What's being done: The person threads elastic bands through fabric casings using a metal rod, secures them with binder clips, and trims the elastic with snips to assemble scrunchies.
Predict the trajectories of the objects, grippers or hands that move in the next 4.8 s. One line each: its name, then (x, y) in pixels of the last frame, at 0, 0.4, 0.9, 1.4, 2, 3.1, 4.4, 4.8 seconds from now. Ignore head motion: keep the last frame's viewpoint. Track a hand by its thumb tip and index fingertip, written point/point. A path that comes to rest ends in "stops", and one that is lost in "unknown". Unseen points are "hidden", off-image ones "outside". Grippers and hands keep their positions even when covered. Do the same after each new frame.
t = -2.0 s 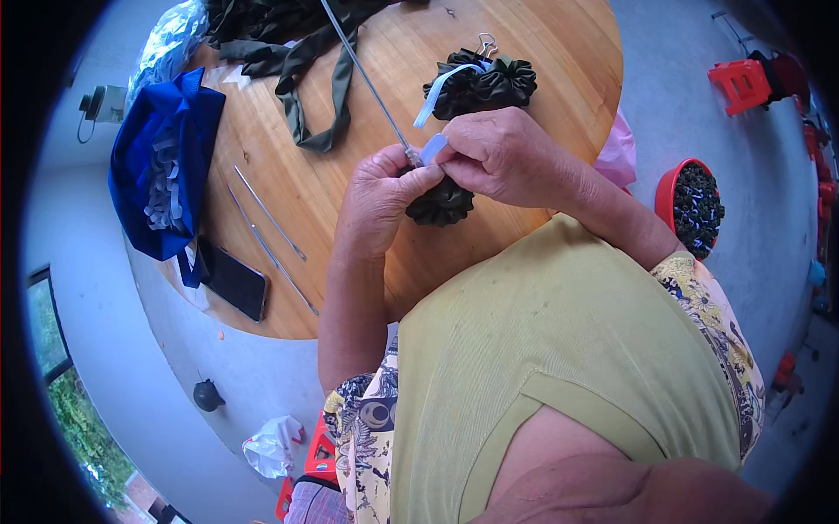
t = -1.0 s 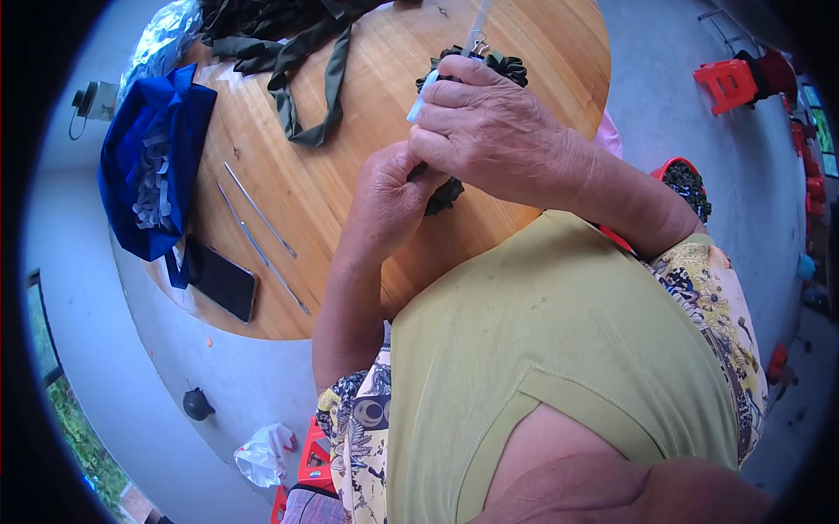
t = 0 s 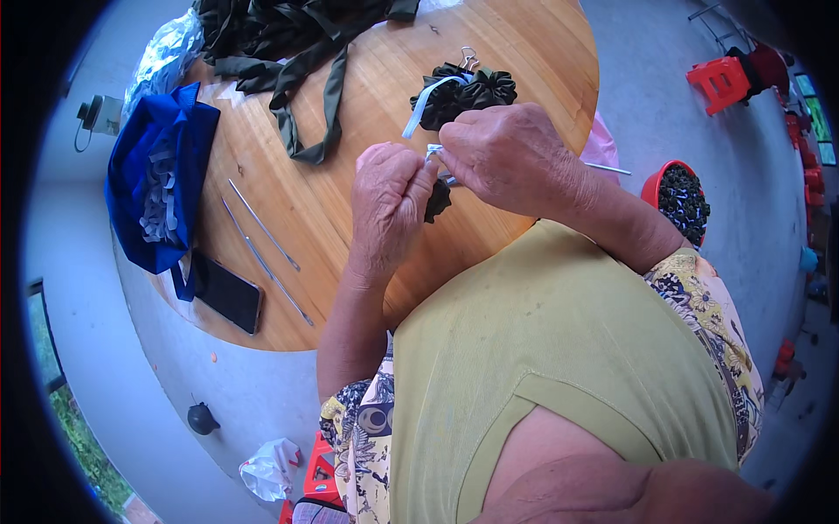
dark green scrunchie with elastic: (434, 198) (421, 200) (395, 168) (406, 171) (404, 152) (398, 148) (433, 172) (427, 154)
curved metal threading rod: (590, 165) (540, 26) (510, 31) (500, 38) stops
left hand: (433, 164)/(422, 176) (421, 167)/(426, 181) (359, 138)/(379, 143) (374, 136)/(398, 137) (423, 155)/(401, 126) (417, 143)/(397, 121) (430, 149)/(434, 143) (404, 119)/(423, 128)
right hand: (448, 159)/(472, 154) (546, 29)/(555, 35) (430, 57)/(431, 44) (388, 140)/(391, 131) (404, 123)/(402, 116) (398, 115)/(403, 110) (423, 129)/(420, 132) (429, 100)/(426, 109)

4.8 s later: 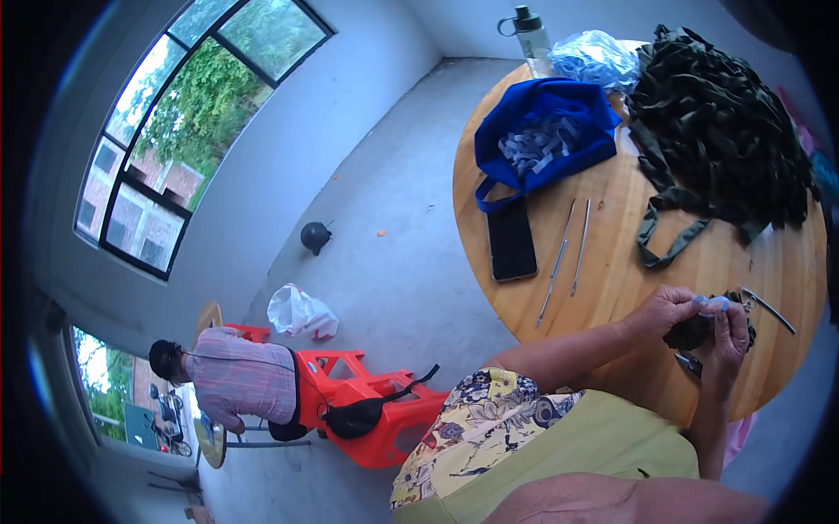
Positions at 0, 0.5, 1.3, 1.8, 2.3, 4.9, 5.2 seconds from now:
dark green scrunchie with elastic: (691, 331) (689, 341) (678, 340) (673, 342) (672, 342) hidden hidden
dark green scrunchie with elastic: (744, 307) (744, 307) (744, 307) (744, 307) (744, 307) (727, 314) (726, 326)
left hand: (702, 302)/(701, 316) (700, 317)/(705, 303) (691, 322)/(686, 319) (684, 327)/(682, 321) (687, 322)/(684, 321) (711, 323)/(722, 296) (713, 335)/(721, 313)
right hand: (721, 308)/(715, 310) (704, 310)/(704, 311) (701, 322)/(699, 308) (695, 326)/(699, 319) (684, 340)/(685, 336) (723, 340)/(747, 320) (724, 345)/(750, 339)

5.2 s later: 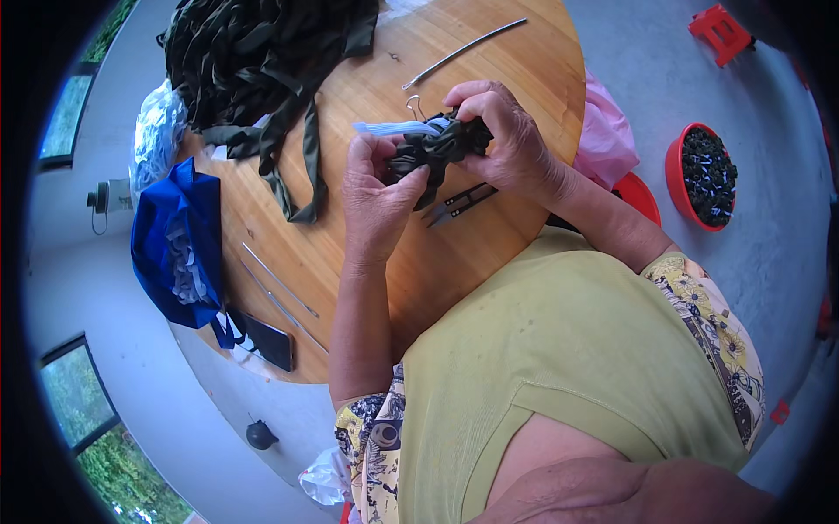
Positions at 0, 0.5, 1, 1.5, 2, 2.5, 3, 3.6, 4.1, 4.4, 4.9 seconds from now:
dark green scrunchie with elastic: (414, 160) (407, 166) (411, 209) (362, 250) (365, 266) (388, 226) (371, 211) (374, 201) (390, 214) stops
dark green gathered fabric casing: (468, 135) (449, 148) (380, 166) hidden hidden hidden hidden hidden hidden hidden hidden
black binder clip: (417, 111) (411, 151) (405, 193) (401, 235) (374, 187) (402, 187) (407, 206) (414, 230) (436, 241) stops
left hand: (428, 170)/(408, 144) (389, 185)/(364, 181) (389, 199)/(388, 178) (367, 228)/(352, 191) (374, 250)/(370, 234) (383, 224)/(370, 189) (372, 212)/(342, 193) (376, 209)/(368, 196) (377, 217)/(365, 209) (369, 205)/(358, 196) (385, 217)/(373, 203)
right hand: (454, 151)/(463, 116) (440, 166)/(443, 126) (432, 204)/(404, 176) (388, 198)/(348, 186) (399, 160)/(391, 157) (411, 160)/(396, 164) (395, 218)/(399, 192) (395, 212)/(392, 185) (417, 215)/(406, 199) (412, 220)/(399, 204) (415, 208)/(402, 196)

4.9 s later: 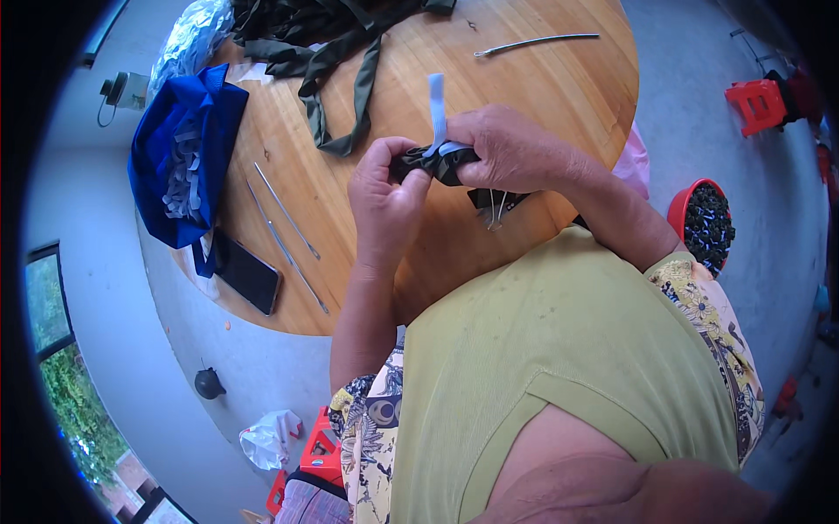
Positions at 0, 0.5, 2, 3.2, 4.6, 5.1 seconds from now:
dark green scrunchie with elastic: (433, 164) (421, 177) (403, 211) (394, 232) (419, 229) (420, 229)
black thread snips: (503, 207) (503, 207) (503, 207) (503, 207) (493, 168) (480, 160)
black binder clip: (486, 198) (485, 193) (475, 139) (459, 153) (412, 128) (412, 128)
left hand: (427, 168)/(420, 150) (404, 173)/(408, 142) (417, 187)/(419, 176) (403, 195)/(412, 188) (422, 191)/(412, 188) (423, 188)/(416, 186)
right hand: (464, 166)/(454, 150) (455, 171)/(457, 149) (481, 130)/(475, 120) (468, 154)/(475, 143) (510, 185)/(490, 171) (496, 172)/(494, 167)

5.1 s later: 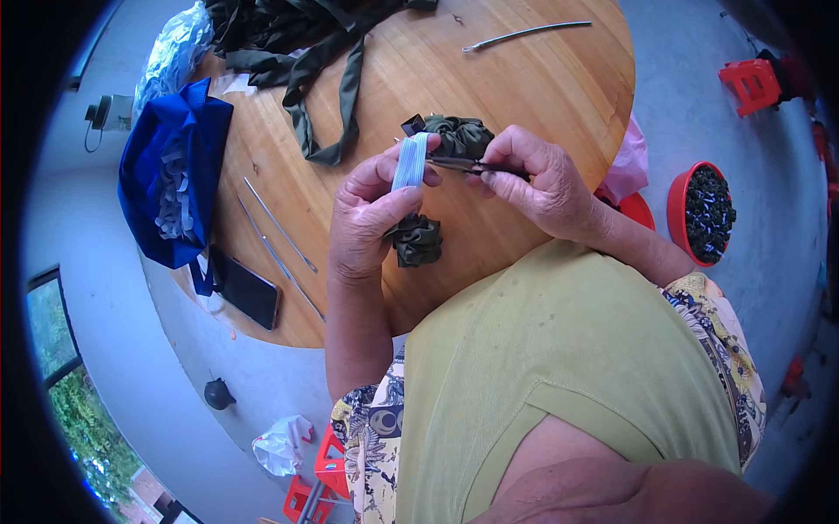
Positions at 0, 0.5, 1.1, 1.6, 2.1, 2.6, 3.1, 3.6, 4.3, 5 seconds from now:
dark green scrunchie with elastic: (416, 240) (406, 237) (397, 243) (402, 247) (402, 247) (402, 249) (390, 211) (456, 170) (451, 168) (475, 199)
black thread snips: (475, 166) (457, 172) (445, 181) (448, 183) (445, 181) (447, 183) (503, 126) hidden hidden hidden
left hand: (416, 196)/(408, 194) (396, 185)/(399, 180) (388, 198)/(394, 188) (403, 201)/(397, 197) (402, 199)/(402, 194) (405, 204)/(397, 202) (376, 180)/(377, 175) (435, 132)/(433, 132) (411, 138)/(419, 130) (462, 179)/(433, 125)
right hand: (492, 173)/(489, 168) (478, 175)/(469, 175) (456, 177)/(449, 189) (447, 173)/(436, 185) (447, 171)/(438, 181) (450, 174)/(448, 183) (503, 143)/(508, 123) (466, 132)/(450, 119) (451, 118)/(446, 109) (460, 161)/(447, 122)

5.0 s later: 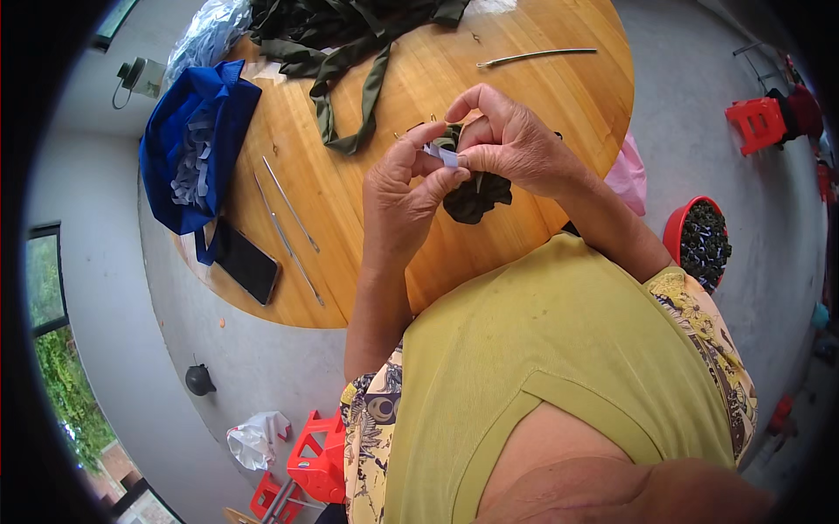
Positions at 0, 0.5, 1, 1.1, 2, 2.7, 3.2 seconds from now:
dark green scrunchie with elastic: (475, 194) (464, 187) (457, 203) (459, 203) (450, 192) (434, 198) (437, 167)
left hand: (464, 175)/(444, 125) (454, 173)/(451, 176) (466, 187)/(464, 183) (464, 187)/(463, 185) (421, 151)/(429, 159) (411, 148)/(422, 157) (462, 181)/(434, 129)
right hand: (464, 158)/(457, 123) (469, 175)/(454, 151) (460, 178)/(456, 167) (460, 179)/(458, 171) (458, 171)/(463, 164) (471, 175)/(466, 180) (468, 153)/(455, 141)

